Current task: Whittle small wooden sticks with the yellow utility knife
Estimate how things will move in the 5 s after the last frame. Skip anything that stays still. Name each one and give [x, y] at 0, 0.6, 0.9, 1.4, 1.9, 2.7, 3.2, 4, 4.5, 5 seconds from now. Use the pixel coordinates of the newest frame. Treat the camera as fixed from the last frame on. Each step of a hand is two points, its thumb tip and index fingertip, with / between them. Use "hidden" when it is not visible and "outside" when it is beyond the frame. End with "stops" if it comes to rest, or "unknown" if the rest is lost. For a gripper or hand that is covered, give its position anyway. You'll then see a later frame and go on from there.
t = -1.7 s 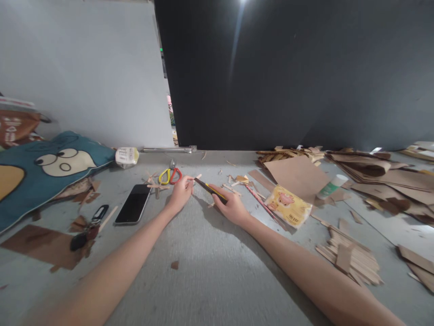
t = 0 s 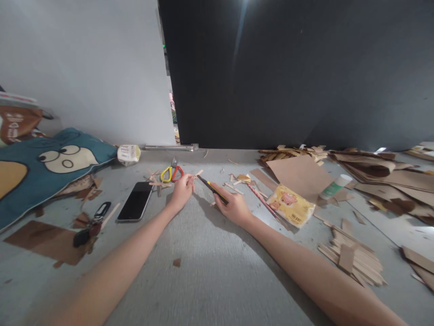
yellow and black utility knife: [214, 189] [213, 190] [215, 190] [214, 194] [213, 193] [213, 193] [224, 180] [223, 177] [228, 166] [222, 187]
small flat wooden stick: [197, 175] [197, 175] [201, 183] [202, 183] [202, 183] [202, 183] [195, 174] [189, 170] [200, 177] [201, 177]
left hand: [194, 177]/[196, 180] [195, 176]/[196, 181] [197, 182]/[197, 185] [199, 182]/[199, 187] [198, 183]/[199, 187] [198, 183]/[200, 187] [191, 178]/[195, 179] [192, 174]/[191, 173] [205, 181]/[201, 182] [207, 178]/[204, 179]
right hand: [216, 196]/[211, 184] [216, 197]/[210, 185] [218, 197]/[211, 185] [216, 201]/[211, 189] [216, 201]/[211, 189] [214, 199]/[207, 189] [224, 184]/[219, 176] [226, 186]/[223, 174] [217, 182]/[223, 165] [216, 187]/[212, 175]

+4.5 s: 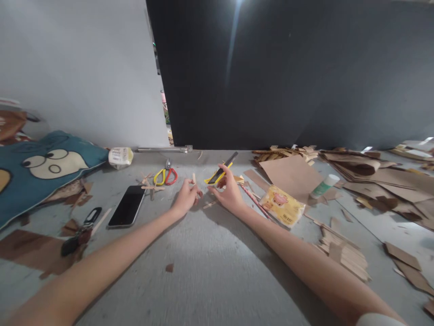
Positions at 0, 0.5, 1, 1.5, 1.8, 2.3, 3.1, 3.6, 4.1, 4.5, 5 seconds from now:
yellow and black utility knife: [222, 169] [215, 190] [219, 201] [219, 202] [217, 201] [218, 201] [219, 202] [218, 203] [219, 201] stops
right hand: [210, 185]/[217, 168] [209, 191]/[206, 178] [209, 194]/[204, 189] [208, 194]/[204, 191] [208, 194]/[204, 190] [208, 194]/[205, 190] [208, 194]/[206, 191] [207, 195]/[205, 191] [209, 193]/[206, 189] stops

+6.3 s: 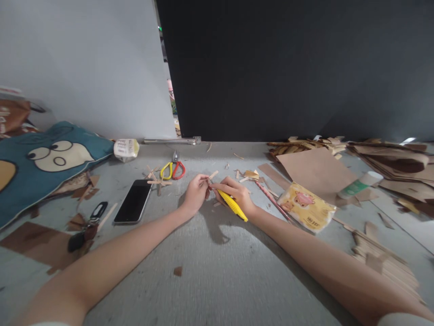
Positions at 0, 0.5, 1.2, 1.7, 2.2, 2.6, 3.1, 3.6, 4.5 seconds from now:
yellow and black utility knife: [229, 201] [230, 199] [231, 197] [233, 198] [242, 185] [245, 187] [232, 197] stops
small flat wooden stick: [212, 177] [212, 176] [212, 177] [214, 178] [212, 176] [207, 173] stops
right hand: [216, 193]/[208, 187] [218, 191]/[208, 186] [219, 187]/[211, 184] [221, 187]/[215, 187] [226, 177]/[220, 178] [228, 177]/[222, 178] [217, 189]/[215, 182] [217, 189]/[215, 183] [217, 189]/[212, 184]

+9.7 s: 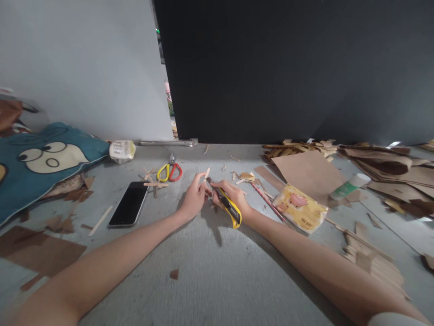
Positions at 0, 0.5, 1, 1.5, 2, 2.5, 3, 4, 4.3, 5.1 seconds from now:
yellow and black utility knife: [227, 204] [226, 202] [228, 201] [234, 192] [233, 187] [226, 197] [234, 186] [233, 187] [232, 193] [232, 195]
small flat wooden stick: [206, 176] [207, 173] [208, 173] [207, 174] [217, 183] [209, 188] [207, 192] stops
left hand: [209, 180]/[209, 178] [209, 179]/[209, 177] [208, 179]/[209, 176] [209, 179]/[207, 181] [213, 182]/[211, 188] [205, 186]/[205, 183] [206, 198]/[207, 188] [212, 201]/[209, 195] stops
right hand: [215, 193]/[210, 188] [215, 192]/[210, 186] [217, 189]/[212, 184] [222, 182]/[221, 176] [224, 179]/[223, 175] [214, 190]/[211, 189] [219, 181]/[219, 183] [217, 184]/[220, 191] [215, 188]/[218, 194] [215, 189]/[214, 196]

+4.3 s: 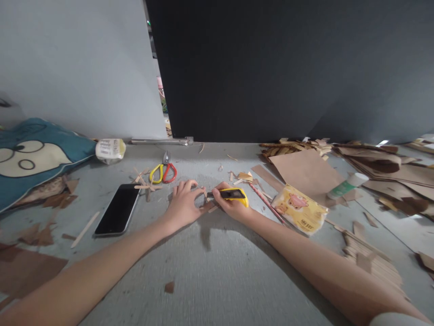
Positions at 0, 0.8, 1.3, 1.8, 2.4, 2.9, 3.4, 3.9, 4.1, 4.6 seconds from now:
yellow and black utility knife: [230, 195] [230, 197] [230, 197] [230, 198] [227, 205] [229, 205] [235, 198] [233, 201] [231, 204] [230, 187]

